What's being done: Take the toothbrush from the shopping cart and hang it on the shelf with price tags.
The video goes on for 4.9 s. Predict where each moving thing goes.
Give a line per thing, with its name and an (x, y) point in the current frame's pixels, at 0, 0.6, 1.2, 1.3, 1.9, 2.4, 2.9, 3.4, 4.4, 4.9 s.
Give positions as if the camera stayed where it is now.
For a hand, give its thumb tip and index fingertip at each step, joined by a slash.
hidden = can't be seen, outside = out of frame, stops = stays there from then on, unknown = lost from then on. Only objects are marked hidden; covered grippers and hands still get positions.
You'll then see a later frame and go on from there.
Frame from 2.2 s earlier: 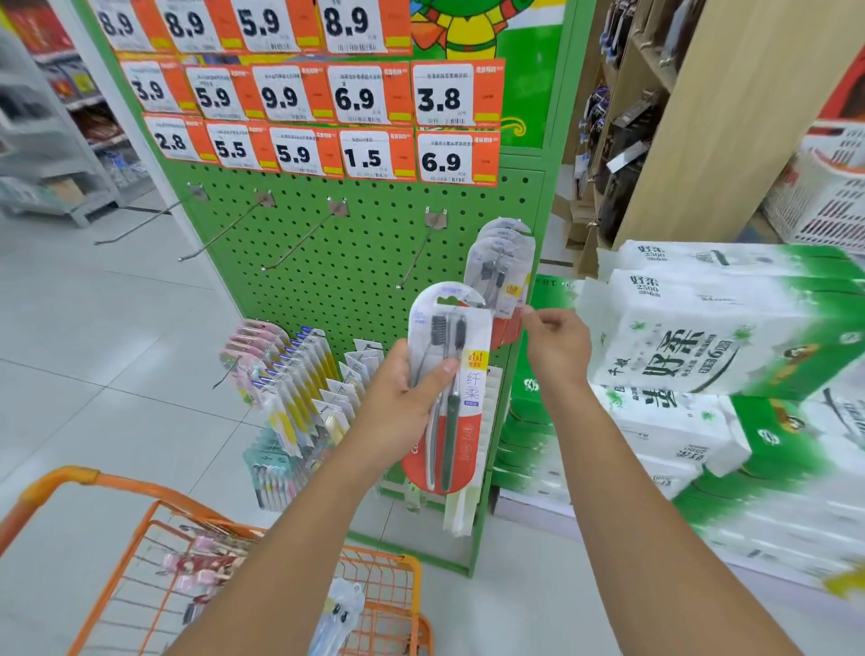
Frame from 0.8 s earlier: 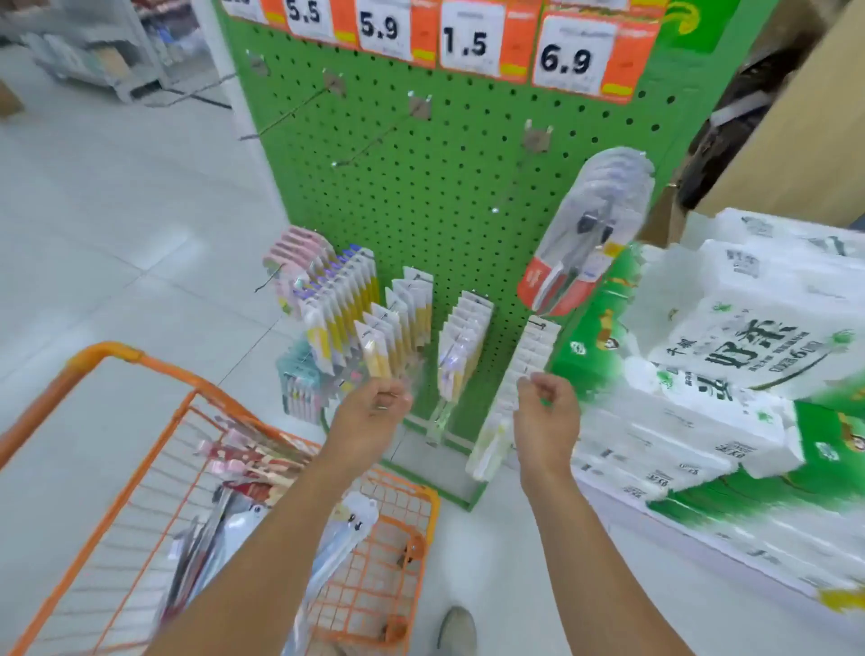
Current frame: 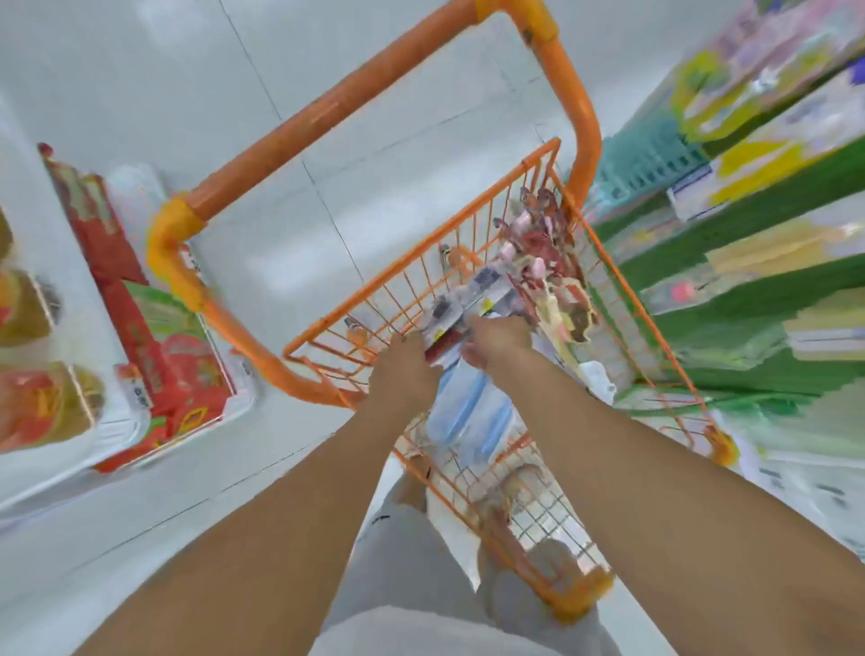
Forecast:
red and white twin toothbrush pack: hidden hidden (824, 378) outside hidden outside hidden hidden hidden hidden
red and white twin toothbrush pack: hidden (452, 333) (671, 380) (842, 402) outside outside outside outside outside outside
left hand: (435, 367)/(424, 350) (453, 366)/(434, 320) (784, 463)/(740, 353) outside unknown
right hand: (463, 319)/(471, 337) (494, 328)/(487, 344) (813, 395)/(783, 409) outside unknown

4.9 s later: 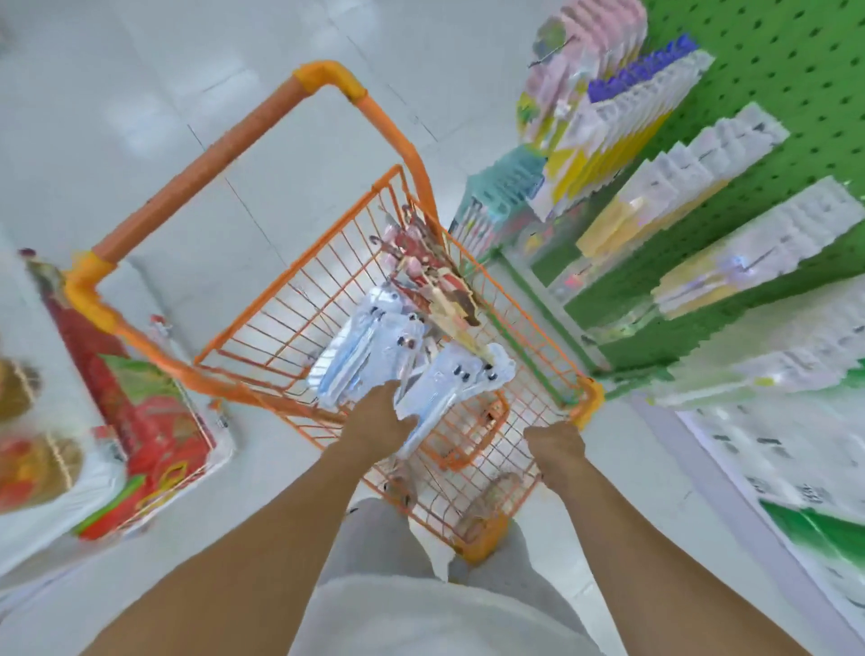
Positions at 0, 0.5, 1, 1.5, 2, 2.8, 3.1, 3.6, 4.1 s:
orange shopping cart: (385, 352) (316, 298) (276, 273) stops
red and yellow Canban toothbrush pack: hidden (387, 260) (353, 236) (309, 270) (251, 327) (315, 212) (545, 151) outside outside
red and yellow Canban toothbrush pack: hidden hidden hidden hidden (323, 240) (431, 206) (694, 157) outside outside
left hand: (418, 413)/(396, 378) (377, 339)/(360, 315) (327, 275)/(321, 270) (334, 277)/(319, 276) (267, 323)/(257, 318) (320, 197)/(320, 211) (592, 109)/(574, 112) outside outside
right hand: (529, 437)/(539, 443) (450, 375)/(464, 389) (351, 276)/(365, 266) (354, 252)/(347, 256) (318, 284)/(337, 249) (440, 192)/(434, 195) (755, 113)/(732, 102) outside outside

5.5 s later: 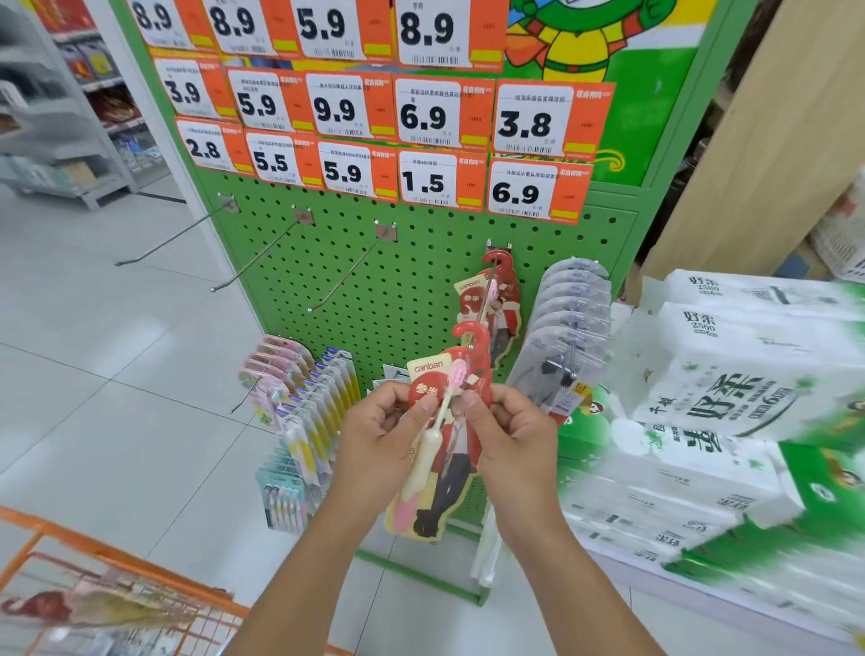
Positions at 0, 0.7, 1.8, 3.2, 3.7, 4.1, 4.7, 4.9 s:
red and yellow Canban toothbrush pack: (439, 436) (475, 335) hidden hidden hidden hidden (487, 323) (487, 323)
red and yellow Canban toothbrush pack: hidden hidden (50, 651) outside outside outside (223, 572) (336, 517)
red and yellow Canban toothbrush pack: hidden hidden hidden hidden outside outside (183, 652) (400, 573)
left hand: (430, 399)/(434, 404) (359, 454)/(361, 446) outside outside outside outside (267, 572)/(253, 582) (382, 518)/(375, 516)
right hand: (466, 394)/(460, 392) (462, 380)/(452, 402) outside/(73, 634) outside (47, 629)/(72, 633) outside/(10, 651) (317, 518)/(315, 514) (434, 474)/(431, 474)

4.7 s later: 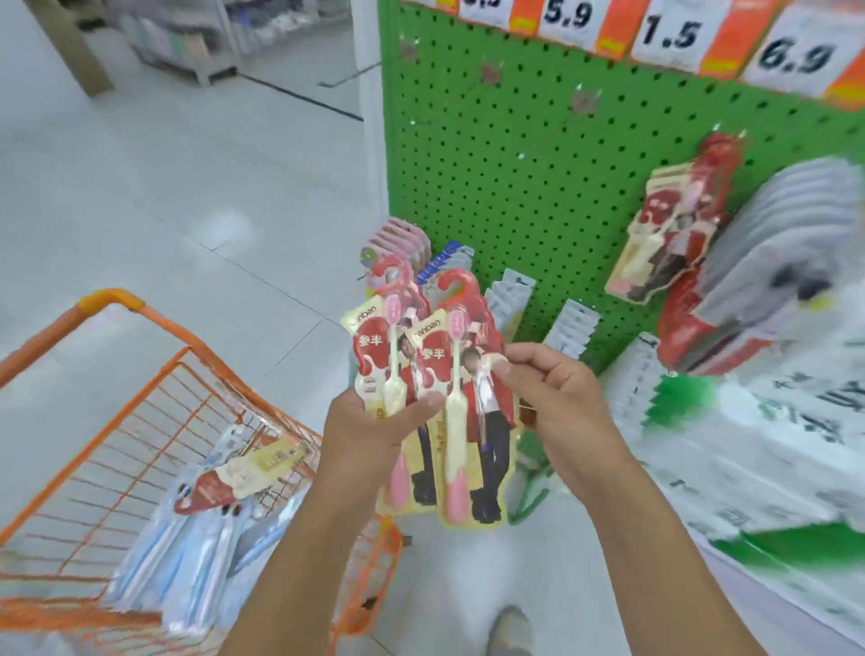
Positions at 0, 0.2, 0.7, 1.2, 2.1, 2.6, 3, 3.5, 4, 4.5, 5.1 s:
red and yellow Canban toothbrush pack: (392, 392) (490, 371) (540, 318) (544, 300) (562, 307) (606, 332) (616, 271) (638, 257) stops
red and yellow Canban toothbrush pack: (464, 403) (706, 382) outside (782, 285) (816, 177) (816, 177) hidden hidden hidden hidden hidden
red and yellow Canban toothbrush pack: (243, 476) (243, 476) (243, 476) (243, 476) (243, 476) (243, 476) (243, 476) (243, 476) (243, 476) (243, 467) (148, 513)
left hand: (439, 399)/(424, 406) (559, 379)/(548, 377) (616, 334)/(607, 322) (607, 298)/(612, 290) (589, 300)/(588, 299) (614, 302)/(601, 316) (574, 303)/(571, 289) (443, 407)/(441, 401) (172, 542)/(163, 540) (121, 529)/(125, 512) (137, 509)/(132, 506)
right hand: (491, 365)/(488, 361) (621, 351)/(619, 350) (706, 322)/(700, 320) (692, 297)/(686, 292) (638, 291)/(596, 302) (664, 316)/(647, 320) (662, 266)/(639, 276) (592, 343)/(567, 359) (239, 543)/(254, 511) (206, 490)/(214, 490) (235, 467)/(248, 445)

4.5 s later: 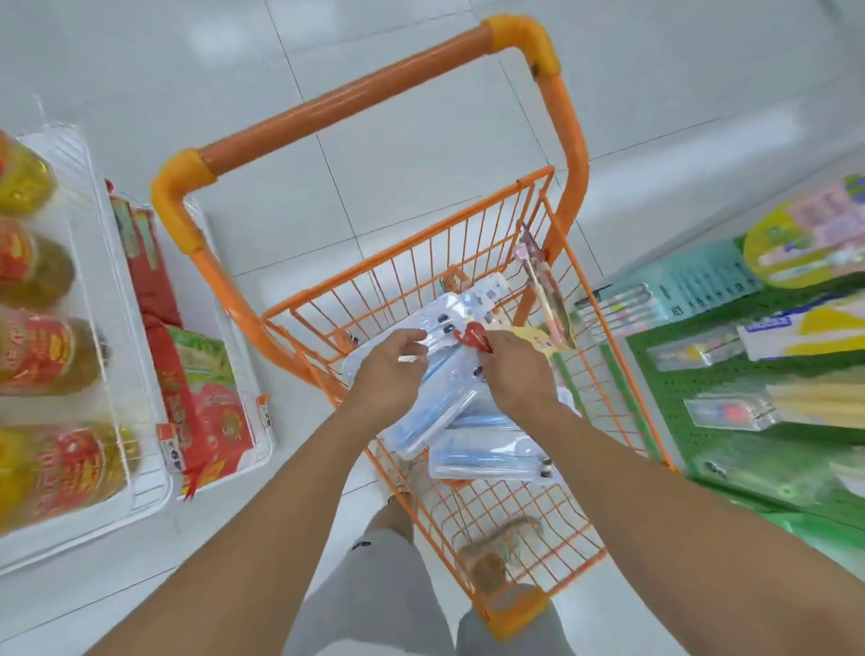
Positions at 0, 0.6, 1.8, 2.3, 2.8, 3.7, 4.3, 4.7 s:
red and yellow Canban toothbrush pack: (511, 338) (432, 339) outside outside outside outside outside outside
red and yellow Canban toothbrush pack: (545, 287) (525, 288) outside outside outside hidden hidden hidden
left hand: (423, 352)/(425, 331) (446, 342)/(441, 334) outside outside outside outside outside outside
right hand: (487, 349)/(487, 350) (503, 333)/(519, 313) outside outside outside outside outside outside

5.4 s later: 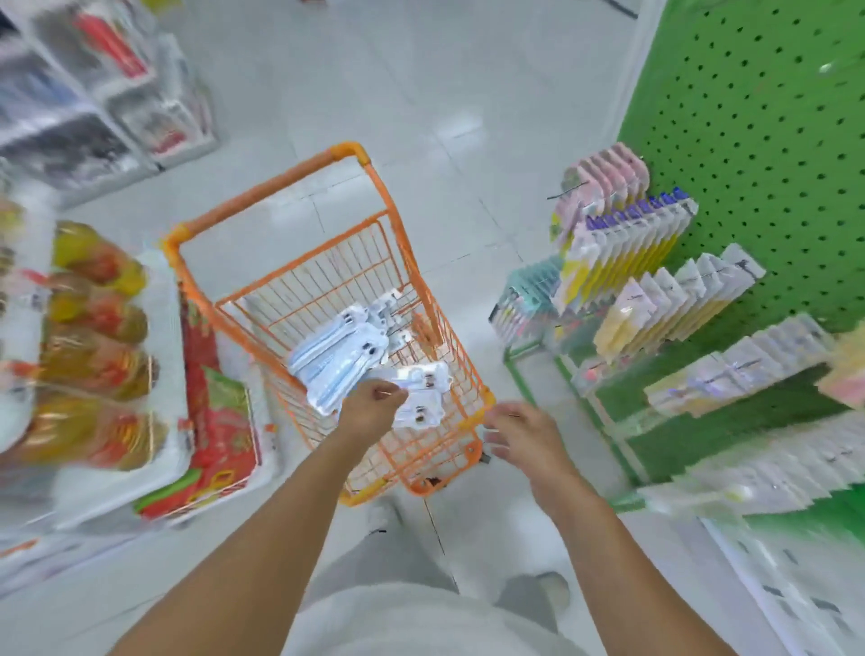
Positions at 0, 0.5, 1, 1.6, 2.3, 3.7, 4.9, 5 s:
pale blue twin toothbrush pack: (347, 368) (347, 368) (357, 349) (349, 329) (325, 224) (591, 140) (680, 177) (680, 179)
pale blue twin toothbrush pack: (412, 411) (412, 411) (393, 431) (386, 406) (378, 271) (681, 198) outside outside
left hand: (407, 389)/(401, 394) (324, 353)/(319, 347) (356, 376)/(334, 356) (342, 347)/(336, 350) (335, 238)/(328, 235) (613, 140)/(613, 134) (704, 167)/(719, 164) (703, 173)/(718, 167)
right hand: (487, 416)/(489, 416) (365, 379)/(384, 374) (393, 394)/(448, 399) (399, 371)/(407, 376) (396, 224)/(395, 217) (710, 178)/(751, 141) (716, 163)/(738, 141) (714, 164)/(742, 138)

